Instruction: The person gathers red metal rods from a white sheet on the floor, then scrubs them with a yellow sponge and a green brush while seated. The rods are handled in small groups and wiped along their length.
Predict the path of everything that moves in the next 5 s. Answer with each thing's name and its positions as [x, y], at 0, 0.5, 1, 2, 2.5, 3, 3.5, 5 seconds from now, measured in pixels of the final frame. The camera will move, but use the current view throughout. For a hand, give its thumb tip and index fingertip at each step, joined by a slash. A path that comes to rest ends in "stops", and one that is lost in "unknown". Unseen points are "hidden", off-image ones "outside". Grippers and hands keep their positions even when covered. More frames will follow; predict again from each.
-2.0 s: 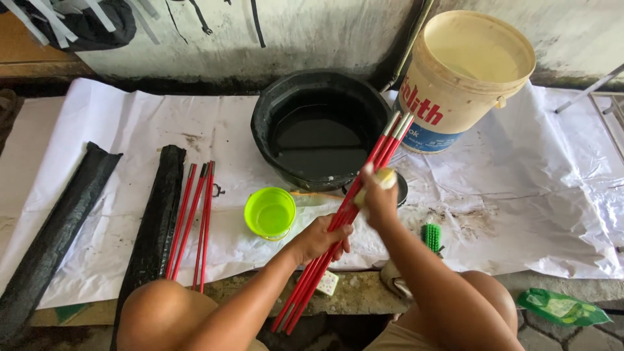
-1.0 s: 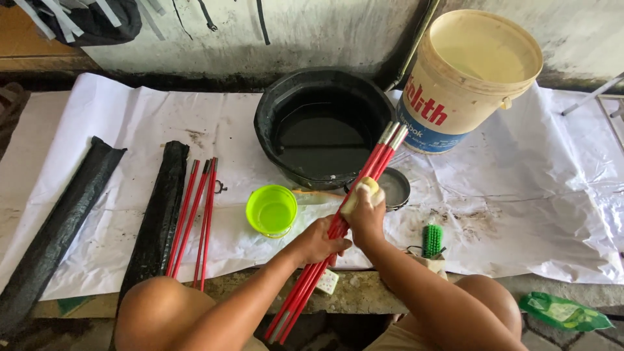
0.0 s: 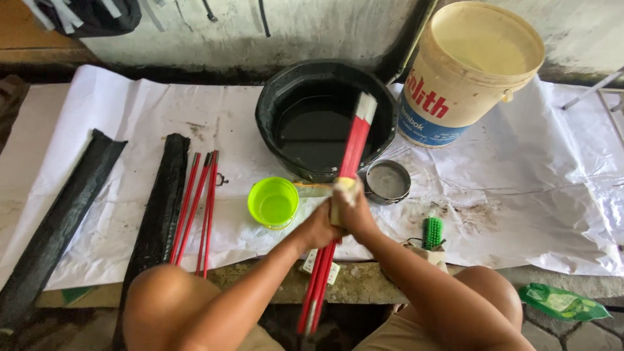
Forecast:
bundle of red metal rods: [337, 213] [289, 176] [314, 179] [358, 208] [364, 216] [357, 221] [350, 218] [356, 227]
yellow sponge with green pad: [343, 195] [325, 202] [363, 181] [392, 176] [438, 155] [434, 154] [384, 172] [426, 154]
left hand: [352, 232]/[349, 207] [304, 168]/[320, 187] [321, 202]/[323, 187] [358, 236]/[350, 234] [361, 239]/[354, 243] [358, 237]/[355, 237] [349, 235]/[345, 228] [354, 222]/[357, 236]
right hand: [335, 193]/[349, 178] [319, 222]/[322, 180] [366, 190]/[361, 174] [387, 164]/[398, 167] [460, 126]/[435, 139] [431, 143]/[440, 149] [403, 154]/[429, 160] [433, 139]/[444, 150]

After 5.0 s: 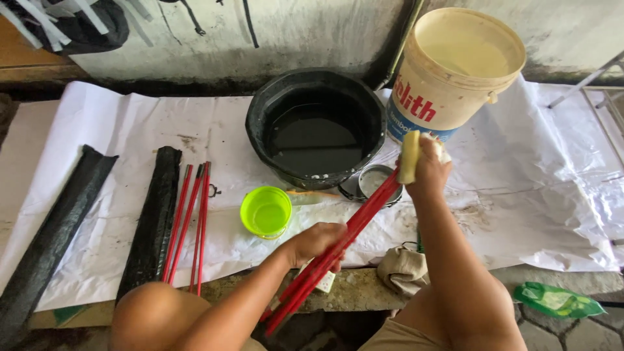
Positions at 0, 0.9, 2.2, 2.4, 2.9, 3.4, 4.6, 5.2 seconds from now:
bundle of red metal rods: [349, 232] [334, 222] [343, 222] [338, 219] [342, 218] [339, 221] [345, 233] [342, 237]
yellow sponge with green pad: [415, 156] [370, 166] [421, 145] [402, 156] [418, 150] stops
left hand: [347, 227]/[350, 241] [348, 235]/[342, 229] [345, 248]/[338, 242] [343, 249]/[336, 243] [347, 246]/[339, 238] [345, 248]/[338, 236] [351, 243]/[348, 245] [352, 241]/[350, 244]
right hand: [421, 141]/[433, 151] [360, 167]/[378, 159] [396, 149]/[407, 141] [387, 160]/[402, 137] [400, 175]/[420, 146] [411, 142]/[422, 150] [392, 153]/[414, 139] [379, 165]/[419, 144]

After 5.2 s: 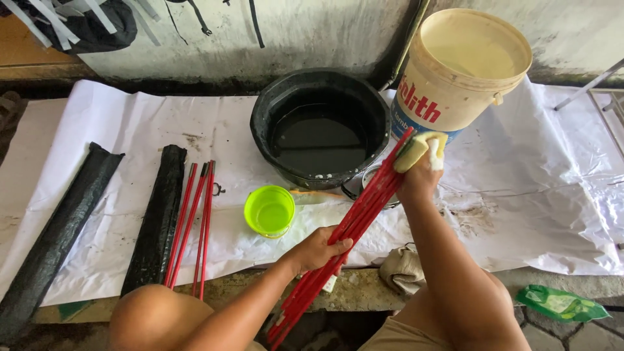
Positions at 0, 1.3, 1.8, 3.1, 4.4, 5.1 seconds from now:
bundle of red metal rods: [343, 237] [330, 230] [333, 225] [349, 230] [345, 246] [343, 206]
yellow sponge with green pad: [419, 150] [352, 195] [415, 148] [416, 149] [425, 155] [360, 177]
left hand: [353, 241]/[351, 244] [345, 241]/[343, 226] [336, 209]/[346, 217] [358, 254]/[348, 242] [352, 262]/[350, 247] [349, 229]/[346, 220]
right hand: [381, 166]/[421, 146] [354, 185]/[371, 178] [403, 146]/[420, 149] [405, 148]/[416, 154] [430, 144]/[441, 150] [352, 172]/[366, 168]

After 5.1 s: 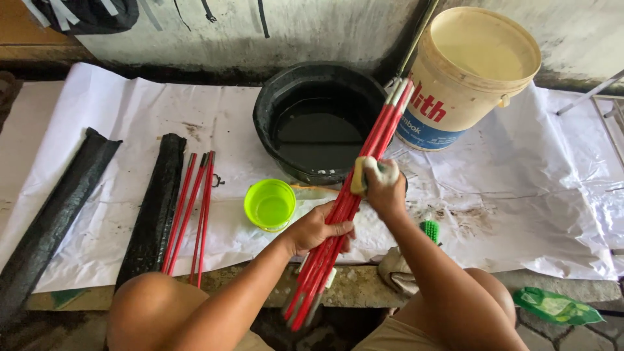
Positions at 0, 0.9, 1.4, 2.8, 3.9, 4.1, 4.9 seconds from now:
bundle of red metal rods: [349, 203] [327, 208] [347, 229] [348, 229] [348, 236] [344, 236] [349, 226]
yellow sponge with green pad: [367, 175] [340, 208] [426, 158] [419, 161] [432, 158] [425, 154] [424, 157]
left hand: [354, 226]/[351, 217] [340, 229]/[339, 216] [349, 248]/[349, 241] [347, 248]/[355, 219] [358, 265]/[360, 239] [353, 252]/[355, 229] [349, 251]/[347, 214]
right hand: [359, 169]/[372, 165] [325, 214]/[333, 204] [420, 137]/[435, 136] [415, 143]/[444, 142] [430, 144]/[439, 154] [423, 141]/[429, 147] [399, 163]/[435, 148]

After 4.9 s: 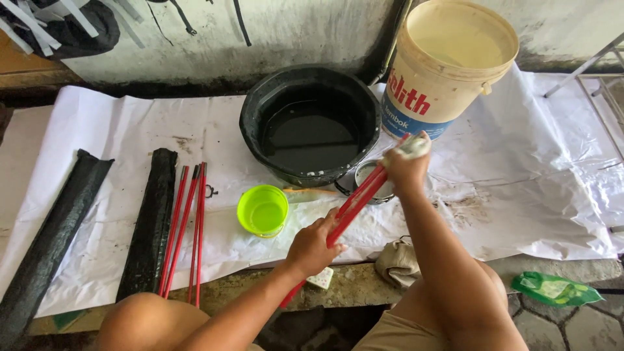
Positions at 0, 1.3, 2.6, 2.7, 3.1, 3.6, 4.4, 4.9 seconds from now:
bundle of red metal rods: [340, 224] [330, 208] [347, 173] [359, 179] [352, 207] [336, 229] [337, 226] [341, 229]
yellow sponge with green pad: [409, 149] [337, 208] [347, 197] [373, 176] [402, 160] [405, 158] [379, 157] [395, 150]
left hand: [342, 249]/[338, 212] [335, 240]/[333, 227] [339, 247]/[333, 232] [338, 259]/[336, 244] [337, 240]/[334, 234] [353, 237]/[338, 236] [347, 246]/[341, 237] [353, 247]/[345, 242]
right hand: [385, 157]/[420, 140] [329, 196]/[342, 188] [338, 192]/[353, 188] [369, 170]/[388, 171] [396, 152]/[403, 154] [402, 140]/[416, 157] [373, 156]/[385, 146] [395, 148]/[404, 143]

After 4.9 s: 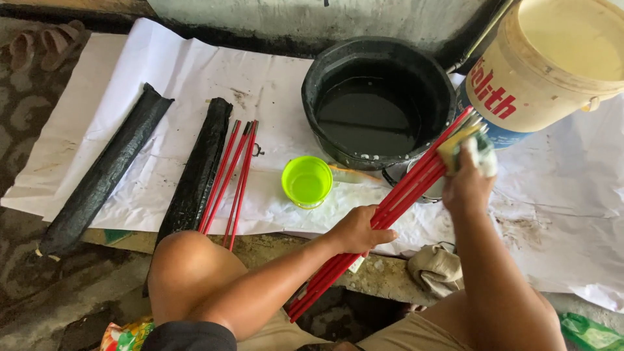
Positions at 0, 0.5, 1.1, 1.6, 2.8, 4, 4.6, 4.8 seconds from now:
bundle of red metal rods: [383, 216] [379, 227] [373, 225] [376, 223] [381, 212] [367, 201] [348, 208] [347, 211]
yellow sponge with green pad: [463, 148] [480, 144] [467, 159] [475, 153] [482, 156] [439, 166] [430, 173] [408, 184]
left hand: [392, 238]/[383, 231] [396, 237]/[385, 232] [392, 240]/[376, 232] [395, 237]/[385, 232] [390, 237]/[383, 232] [381, 212]/[372, 213] [375, 203]/[363, 211] [371, 207]/[359, 216]
right hand: [465, 145]/[475, 142] [465, 130]/[486, 142] [455, 156]/[480, 165] [474, 144]/[490, 144] [469, 141]/[481, 137] [424, 158]/[439, 153] [409, 170]/[427, 160] [392, 181]/[405, 168]

